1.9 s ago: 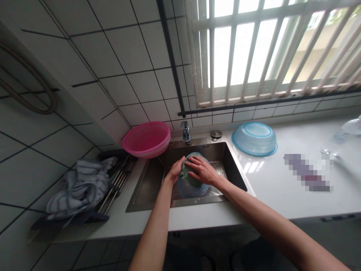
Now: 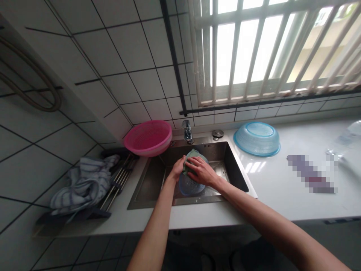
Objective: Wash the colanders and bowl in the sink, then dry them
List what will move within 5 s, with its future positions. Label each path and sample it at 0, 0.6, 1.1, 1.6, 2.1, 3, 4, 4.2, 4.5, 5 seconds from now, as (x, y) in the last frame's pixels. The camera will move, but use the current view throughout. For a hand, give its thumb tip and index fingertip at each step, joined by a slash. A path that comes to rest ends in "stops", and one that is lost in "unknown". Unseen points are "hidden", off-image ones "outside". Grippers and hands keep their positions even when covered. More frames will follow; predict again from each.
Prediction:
blue perforated colander: (193, 175) (195, 172) (199, 166) (193, 173) (194, 170) stops
green dishcloth: (192, 160) (200, 163) (195, 163) (191, 173) (195, 165) (200, 162) (191, 172) (197, 166) (188, 166) (189, 161)
right hand: (189, 173)/(184, 164) (201, 157)/(196, 152) (195, 165)/(188, 161) (190, 173)/(183, 163) (197, 163)/(192, 156) (200, 158)/(199, 151) (190, 173)/(183, 169) (199, 160)/(195, 153) (188, 178)/(180, 175) (193, 169)/(185, 164)

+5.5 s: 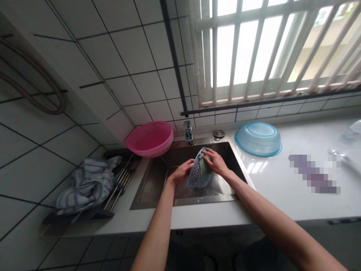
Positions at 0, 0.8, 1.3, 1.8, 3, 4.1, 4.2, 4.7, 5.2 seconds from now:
blue perforated colander: (200, 169) (197, 169) (195, 170) (196, 170) (196, 173) (197, 170) (199, 169) (192, 176) (196, 170)
green dishcloth: (204, 163) (192, 171) (197, 164) (199, 162) (197, 165) (199, 162) (204, 162) (192, 174) (190, 172)
left hand: (195, 164)/(197, 163) (187, 160)/(188, 160) (189, 156)/(191, 159) (189, 156)/(190, 160) (188, 158)/(191, 159) (190, 159)/(194, 159) (193, 161)/(196, 161) (189, 156)/(192, 160) (188, 158)/(189, 158)
right hand: (204, 157)/(201, 151) (194, 169)/(187, 162) (199, 161)/(195, 152) (203, 158)/(198, 153) (199, 162)/(194, 155) (202, 159)/(198, 153) (206, 156)/(201, 151) (193, 169)/(186, 163) (194, 170)/(187, 165)

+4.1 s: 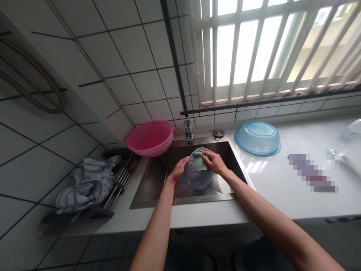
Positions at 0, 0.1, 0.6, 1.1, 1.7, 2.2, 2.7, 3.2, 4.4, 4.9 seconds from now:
blue perforated colander: (197, 169) (198, 169) (192, 176) (196, 169) (196, 171) (198, 170) (194, 174) (195, 172) (198, 166) (194, 177)
green dishcloth: (199, 162) (204, 161) (192, 174) (190, 172) (196, 167) (193, 167) (189, 177) (190, 165) (201, 159) (196, 167)
right hand: (202, 158)/(197, 153) (205, 156)/(201, 151) (193, 169)/(186, 162) (193, 170)/(187, 164) (198, 163)/(193, 155) (196, 167)/(189, 161) (190, 177)/(182, 171) (190, 177)/(183, 170) (203, 157)/(199, 148) (196, 166)/(192, 157)

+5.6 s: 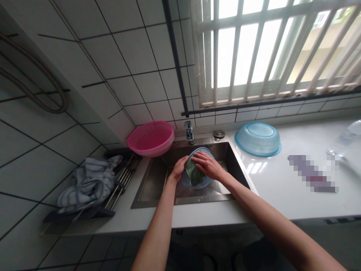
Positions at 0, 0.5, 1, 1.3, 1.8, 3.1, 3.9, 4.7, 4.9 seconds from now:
green dishcloth: (193, 172) (193, 169) (202, 151) (193, 162) (193, 172) (187, 171) (187, 164) (197, 157) (197, 159)
right hand: (197, 166)/(191, 161) (194, 171)/(187, 168) (203, 159)/(200, 149) (198, 166)/(189, 162) (195, 170)/(186, 168) (190, 180)/(182, 175) (191, 173)/(185, 171) (201, 158)/(197, 154) (201, 160)/(197, 156)

